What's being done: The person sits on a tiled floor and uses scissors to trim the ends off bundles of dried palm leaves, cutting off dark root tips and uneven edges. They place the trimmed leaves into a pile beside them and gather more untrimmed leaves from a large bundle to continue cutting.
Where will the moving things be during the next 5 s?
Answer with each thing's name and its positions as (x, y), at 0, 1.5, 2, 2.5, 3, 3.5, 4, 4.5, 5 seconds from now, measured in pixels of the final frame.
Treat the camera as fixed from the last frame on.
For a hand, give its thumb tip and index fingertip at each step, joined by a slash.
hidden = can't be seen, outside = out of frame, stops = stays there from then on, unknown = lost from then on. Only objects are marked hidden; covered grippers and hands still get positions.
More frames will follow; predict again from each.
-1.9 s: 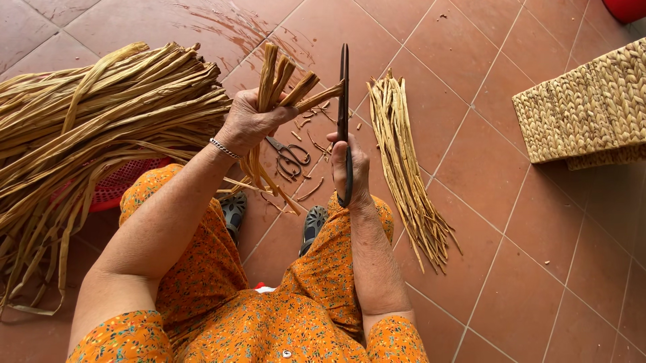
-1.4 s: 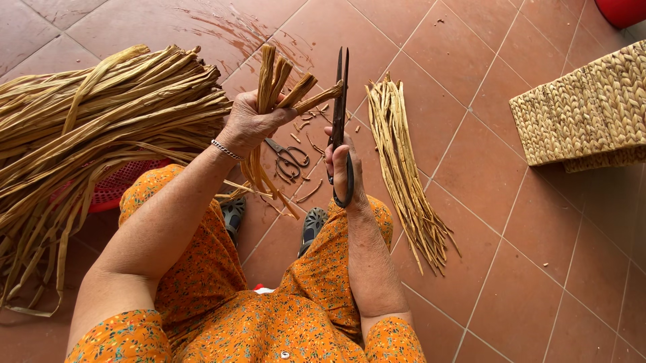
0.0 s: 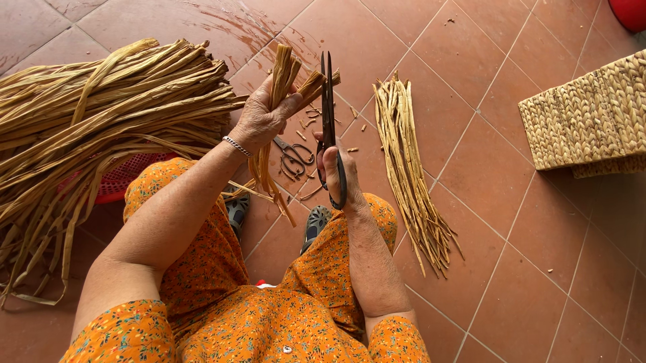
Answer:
large black-handled scissors: (329, 131) (317, 131) (326, 127) (319, 128) (348, 123) (373, 115) (363, 112) (363, 114) (385, 122)
small bunch of dried leaves: (271, 119) (272, 122) (269, 124) (275, 126) (275, 124) (293, 131) (299, 134) (297, 146) (312, 153)
left hand: (300, 97)/(295, 91) (297, 99)/(297, 91) (300, 95)/(296, 88) (305, 108)/(301, 97) (306, 105)/(303, 93) (320, 117)/(325, 102) (323, 112)/(331, 94) (319, 109)/(344, 114) (328, 117)/(345, 115)
right hand: (334, 149)/(317, 135) (318, 148)/(308, 139) (322, 150)/(313, 133) (317, 148)/(316, 127) (342, 139)/(326, 133) (335, 125)/(351, 115) (327, 123)/(341, 110) (322, 130)/(336, 114) (348, 129)/(353, 124)

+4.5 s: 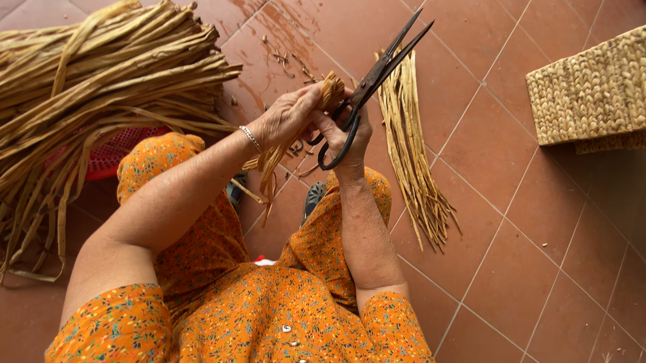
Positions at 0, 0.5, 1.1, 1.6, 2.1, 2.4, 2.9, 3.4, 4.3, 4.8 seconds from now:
large black-handled scissors: (362, 93) (385, 101) (439, 135) (368, 176) (307, 201) (300, 199) (337, 128) (346, 116) (367, 107) (399, 107)
small bunch of dried leaves: (293, 127) (308, 134) (330, 141) (291, 88) (274, 59) (271, 48) (276, 71) (285, 73) (280, 80) (282, 74)
left hand: (316, 87)/(342, 92) (325, 96)/(343, 93) (293, 104)/(318, 113) outside outside outside (311, 49)/(313, 62) (315, 48)/(323, 66) (321, 75)/(316, 76) (314, 73)/(314, 73)
right hand: (319, 111)/(334, 92) (346, 108)/(351, 103) (401, 150)/(413, 134) (351, 207)/(354, 187) (308, 216)/(308, 204) (302, 223)/(304, 204) (342, 141)/(323, 132) (341, 130)/(325, 127) (350, 124)/(372, 108) (383, 119)/(381, 114)

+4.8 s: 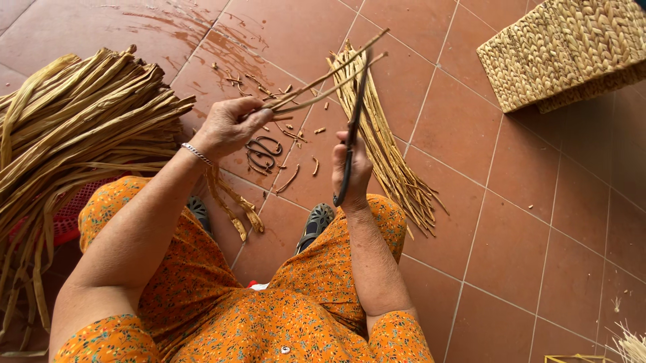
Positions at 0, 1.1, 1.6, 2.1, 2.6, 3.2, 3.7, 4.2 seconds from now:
large black-handled scissors: (353, 129) (367, 132) (435, 168) (480, 230) (492, 254) (461, 199) (389, 129) (323, 107)
small bunch of dried leaves: (237, 121) (204, 114) (310, 106) (392, 99) (377, 152) hidden hidden hidden
left hand: (267, 114)/(268, 112) (233, 109)/(239, 103) unknown
right hand: (340, 145)/(339, 138) (365, 143)/(348, 142) (442, 183)/(412, 167) (494, 251)/(460, 220) (502, 276)/(465, 245) (472, 215)/(435, 193) (404, 136)/(371, 133) (334, 108)/(312, 115)

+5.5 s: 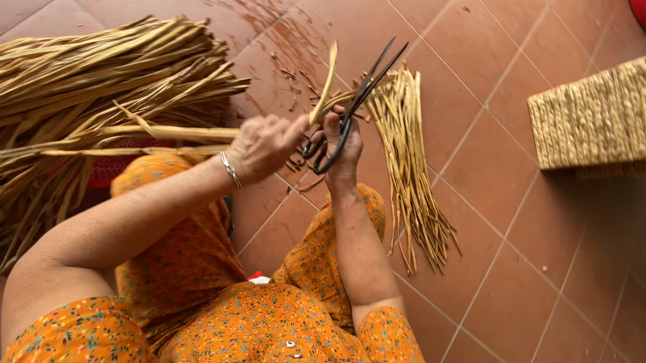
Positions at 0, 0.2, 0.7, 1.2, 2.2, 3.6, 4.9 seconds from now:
large black-handled scissors: (352, 107) (364, 119) (294, 140) (336, 133) (352, 132) (343, 138) (324, 137)
small bunch of dried leaves: (232, 134) (305, 162) (289, 152) (262, 122) (257, 124) (248, 123) (263, 132)
left hand: (300, 133)/(301, 116) (310, 171)/(314, 138) (295, 72)/(305, 71) (290, 83)/(289, 95) (291, 97)/(290, 103) (287, 115)/(284, 111) (296, 114)/(295, 107)
right hand: (331, 118)/(331, 109) (334, 127)/(340, 117) (286, 166)/(293, 140) (336, 151)/(324, 130) (345, 148)/(334, 139) (336, 152)/(329, 146) (319, 151)/(316, 156)

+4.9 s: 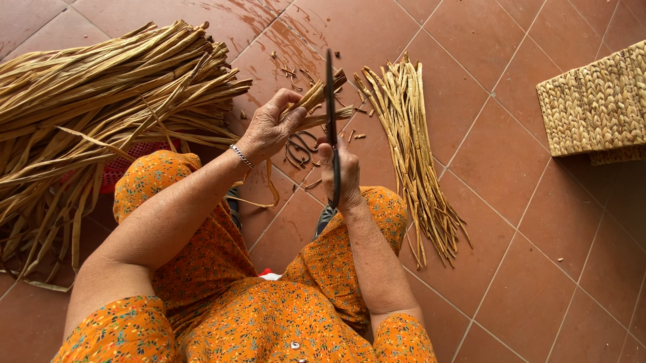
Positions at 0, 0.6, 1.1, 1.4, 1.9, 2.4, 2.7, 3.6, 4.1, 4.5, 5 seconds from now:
large black-handled scissors: (332, 131) (376, 116) (364, 115) (367, 115) (425, 132) (427, 175) (386, 192) (346, 163) (337, 159) (361, 148) (363, 148)
small bunch of dried leaves: (273, 129) (290, 148) (293, 152) (301, 157) (311, 127) (286, 108) (260, 100) (239, 92) (243, 112) (248, 118) (244, 124)
left hand: (304, 109)/(302, 103) (310, 133)/(315, 129) (315, 123)/(317, 119) (315, 126)/(320, 124) (288, 109)/(310, 117) (203, 4)/(219, 10) outside (276, 72)/(274, 82) (286, 106)/(282, 111) (285, 111)/(287, 125) (283, 127)/(277, 139)
right hand: (329, 144)/(325, 150) (338, 128)/(351, 112) (331, 128)/(340, 113) (337, 126)/(347, 115) (396, 140)/(395, 135) (400, 192)/(399, 190) (370, 209)/(374, 201) (342, 180)/(339, 164) (331, 173)/(328, 167) (356, 167)/(351, 149) (356, 166)/(350, 155)

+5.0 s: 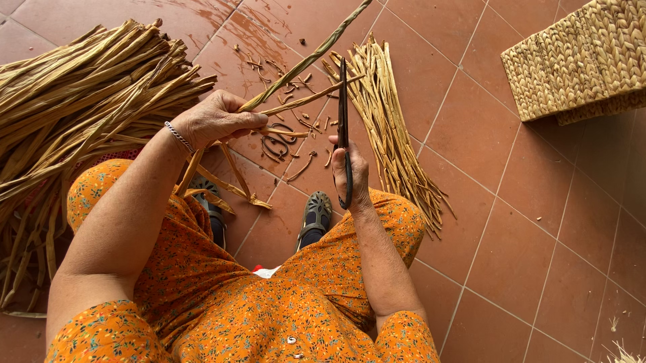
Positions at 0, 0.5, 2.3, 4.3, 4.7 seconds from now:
large black-handled scissors: (343, 133) (354, 131) (486, 246) (362, 105) (350, 102)
small bunch of dried leaves: (224, 121) (231, 126) (426, 94) hidden hidden
left hand: (264, 119)/(259, 132) (261, 107)/(262, 134) (437, 103)/(440, 105) (57, 94)/(36, 75) (33, 63)/(25, 45)
right hand: (338, 150)/(331, 141) (354, 148)/(344, 130) (501, 268)/(472, 229) (361, 110)/(348, 113) (347, 109)/(335, 111)

